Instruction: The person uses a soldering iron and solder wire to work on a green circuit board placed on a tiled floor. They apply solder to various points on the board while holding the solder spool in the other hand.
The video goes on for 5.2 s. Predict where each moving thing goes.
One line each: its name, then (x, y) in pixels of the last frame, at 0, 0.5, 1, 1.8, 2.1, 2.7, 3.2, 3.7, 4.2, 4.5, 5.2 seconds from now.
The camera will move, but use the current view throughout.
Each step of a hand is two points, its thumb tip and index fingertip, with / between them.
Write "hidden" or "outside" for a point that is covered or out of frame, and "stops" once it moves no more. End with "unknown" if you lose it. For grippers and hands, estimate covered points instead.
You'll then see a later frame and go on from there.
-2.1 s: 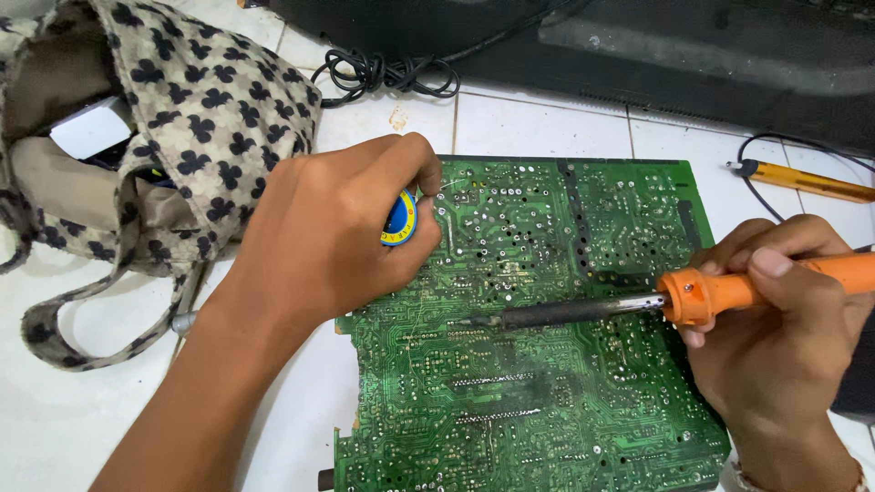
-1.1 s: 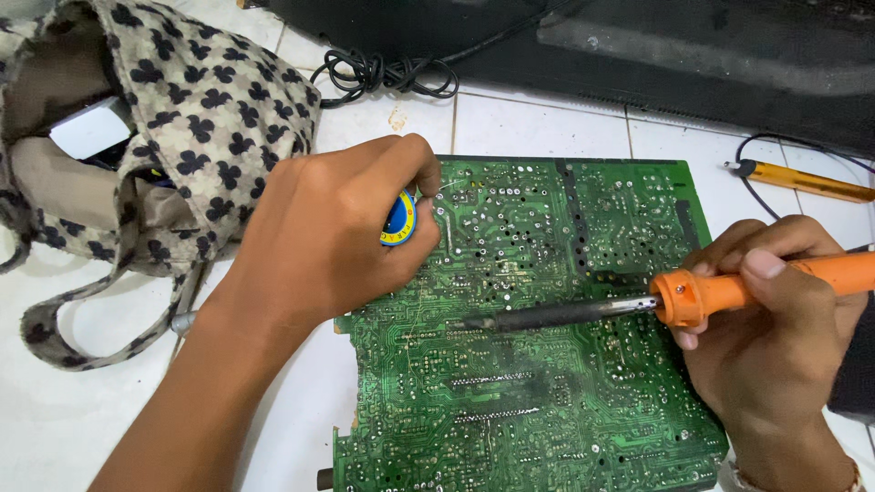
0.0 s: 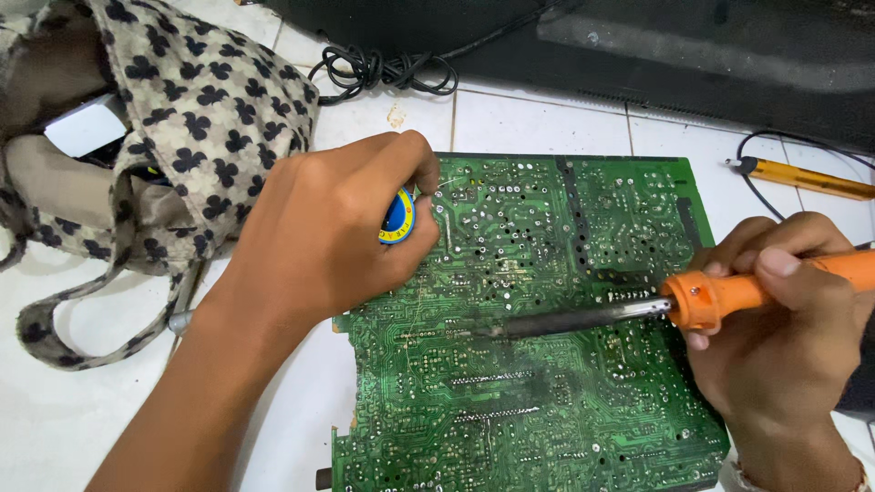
blue and yellow solder spool: (396, 217) (397, 218) (365, 254) (362, 235) (390, 252) (415, 262) (419, 264) (420, 264) (423, 265) (425, 267) (431, 273)
strand of solder wire: hidden hidden hidden (457, 239) (434, 319) (438, 320) (441, 324) stops
left hand: (413, 202)/(415, 191) (412, 201)/(414, 192) (406, 278)/(402, 272) (419, 282)/(405, 211) (376, 295)/(427, 216) (395, 281)/(457, 242) (395, 282)/(456, 244) (392, 280)/(458, 248) (396, 284)/(462, 243) (399, 281)/(462, 245) (411, 292)/(465, 254)
right hand: (768, 263)/(758, 282) (757, 262)/(751, 286) (745, 252)/(740, 280) (742, 250)/(738, 281) (745, 251)/(737, 281) (758, 275)/(754, 290) (764, 279)/(755, 290) (757, 274)/(756, 288) (756, 277)/(756, 289) (762, 275)/(754, 288) (762, 272)/(753, 286)

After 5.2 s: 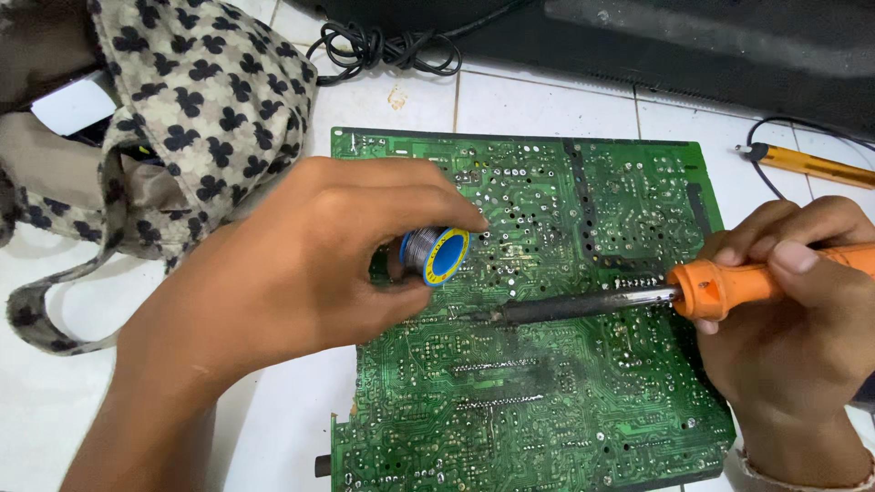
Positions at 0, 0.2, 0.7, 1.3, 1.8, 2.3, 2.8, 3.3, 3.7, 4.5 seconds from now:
orange soldering iron: (701, 290) (702, 290) (704, 289) (708, 289) (735, 279) (794, 237) (769, 267) (800, 228) (783, 228) (815, 203)
blue and yellow solder spool: (436, 256) (439, 257) (444, 261) (449, 268) (423, 221) (542, 296) (582, 338) (534, 324) (484, 256) (361, 63)
strand of solder wire: (450, 309) (450, 309) (452, 307) (454, 309) (504, 322) (597, 346) (642, 345) (662, 330) (636, 309) (471, 199)
left hand: (416, 275)/(472, 235) (415, 277)/(473, 234) (424, 284)/(483, 237) (416, 287)/(489, 245) (430, 243)/(461, 193) (579, 339)/(536, 297) (596, 389)/(588, 345) (589, 390)/(565, 293) (561, 319)/(526, 252) (340, 111)/outside
right hand: (780, 257)/(770, 271) (784, 257)/(773, 270) (786, 255)/(774, 272) (793, 255)/(784, 274) (828, 246)/(813, 261) (715, 377)/(734, 333) (684, 381)/(680, 358) (761, 333)/(747, 345) (759, 333)/(738, 347) (874, 318)/outside

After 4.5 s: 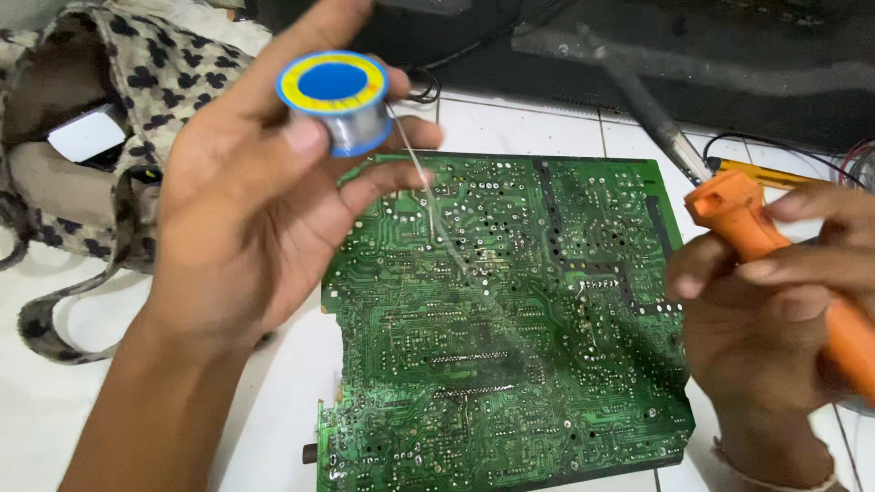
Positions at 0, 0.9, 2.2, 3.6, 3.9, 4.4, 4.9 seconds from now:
orange soldering iron: (729, 205) (687, 238) (671, 245) (662, 249) (655, 247) (654, 253) (647, 258)
blue and yellow solder spool: (336, 102) (351, 149) (309, 223) (309, 223) hidden hidden hidden
strand of solder wire: (432, 205) (408, 235) (368, 144) (378, 224) (402, 243) (409, 238) (403, 232)
left hand: (322, 137)/(355, 16) (408, 203)/(348, 88) (318, 120)/(277, 93) (360, 165)/(368, 118) (420, 240)/(423, 137) (431, 259)/(457, 183) (425, 269)/(452, 174)
right hand: (776, 298)/(780, 230) (748, 217)/(729, 209) (726, 227)/(717, 216) (715, 228)/(704, 221) (707, 225)/(696, 218) (707, 234)/(700, 225) (696, 242)/(696, 229)

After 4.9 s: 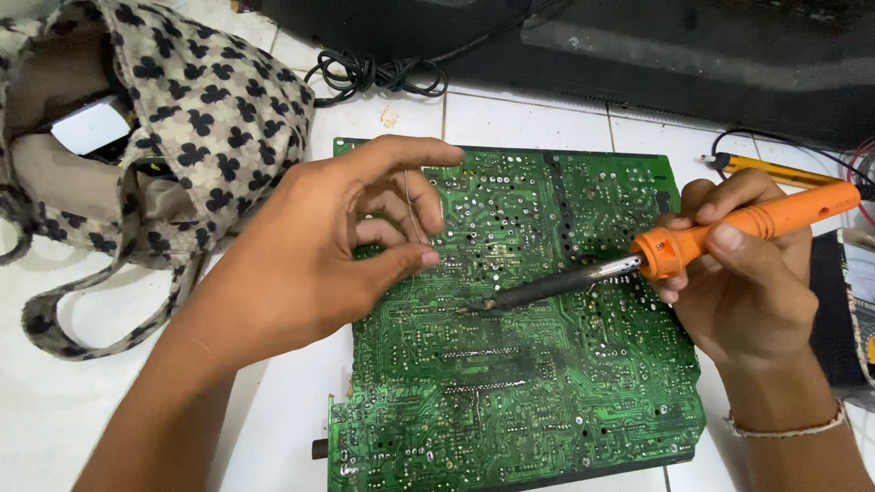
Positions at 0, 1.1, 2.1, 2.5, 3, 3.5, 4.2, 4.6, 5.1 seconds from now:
strand of solder wire: (416, 225) (420, 230) (421, 227) (423, 225) (429, 235) (434, 243) (436, 247) (436, 248) (420, 241)
left hand: (437, 263)/(466, 166) (439, 263)/(469, 170) (446, 276)/(473, 172) (450, 273)/(473, 171) (450, 280)/(477, 181) (453, 290)/(477, 185) (456, 296)/(481, 187) (456, 301)/(483, 193) (418, 199)/(464, 168)

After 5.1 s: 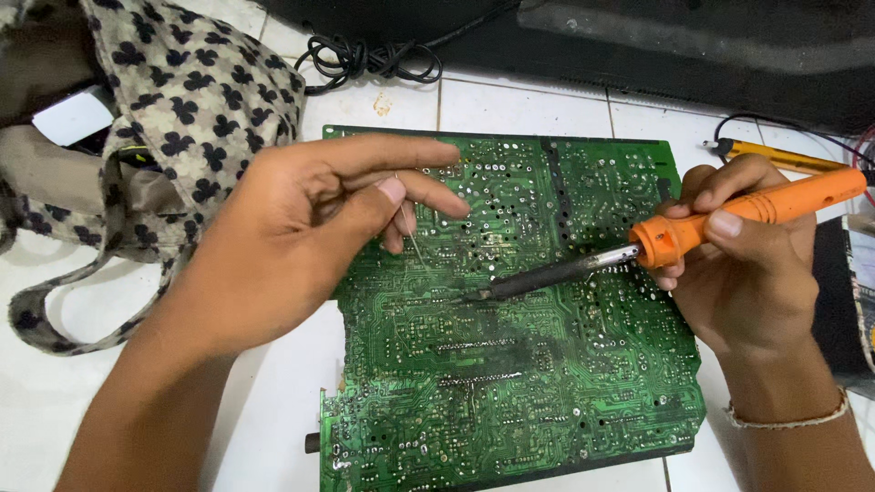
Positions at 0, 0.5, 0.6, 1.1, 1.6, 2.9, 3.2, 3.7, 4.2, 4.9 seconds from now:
orange soldering iron: (659, 241) (660, 241) (661, 240) (662, 239) (660, 241) (660, 239) (656, 239) (658, 240) (694, 230) (684, 236)
strand of solder wire: (409, 230) (385, 226) (387, 225) (391, 219) (419, 233) (412, 223) (397, 193) (378, 169) (335, 97) (308, 37)
left hand: (405, 185)/(454, 154) (389, 187)/(398, 112) (385, 173)/(397, 112) (390, 165)/(401, 136) (423, 190)/(427, 159) (415, 183)/(416, 148) (392, 157)/(389, 119) (375, 138)/(369, 102) (308, 81)/(291, 21) (362, 120)/(293, 43)
right hand: (709, 223)/(708, 210) (712, 222)/(709, 206) (712, 221)/(711, 206) (713, 221)/(711, 207) (711, 223)/(707, 209) (711, 221)/(711, 209) (705, 220)/(704, 207) (707, 222)/(706, 209) (748, 212)/(741, 211) (738, 190)/(746, 214)

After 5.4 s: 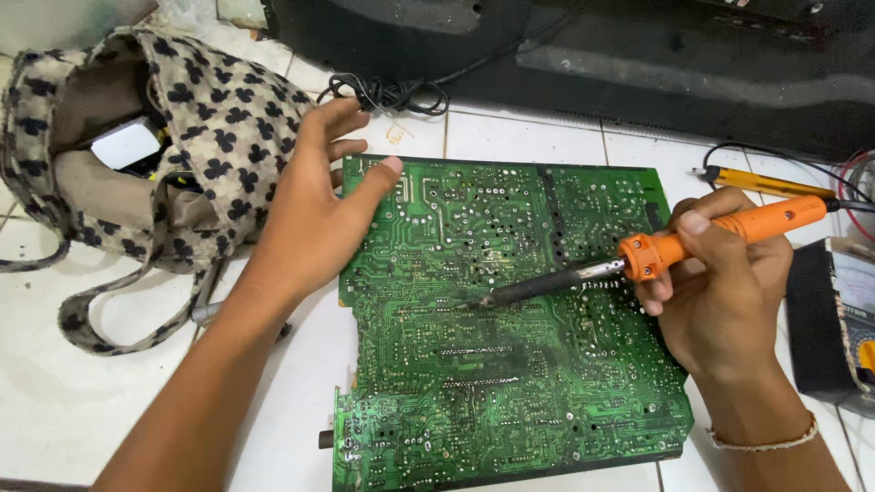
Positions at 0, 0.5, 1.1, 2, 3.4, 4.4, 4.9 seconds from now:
strand of solder wire: (369, 98) (391, 120) (399, 135) (404, 137) (409, 141) (409, 143) (411, 148)
left hand: (391, 162)/(355, 103) (396, 173)/(369, 116) (397, 173)/(379, 127) (402, 175)/(381, 129) stops
right hand: (684, 219)/(699, 235) (684, 223)/(698, 240) (692, 224)/(702, 233) (685, 229)/(698, 236) (689, 226)/(700, 235) (695, 231)/(705, 235) (694, 233)/(700, 237)

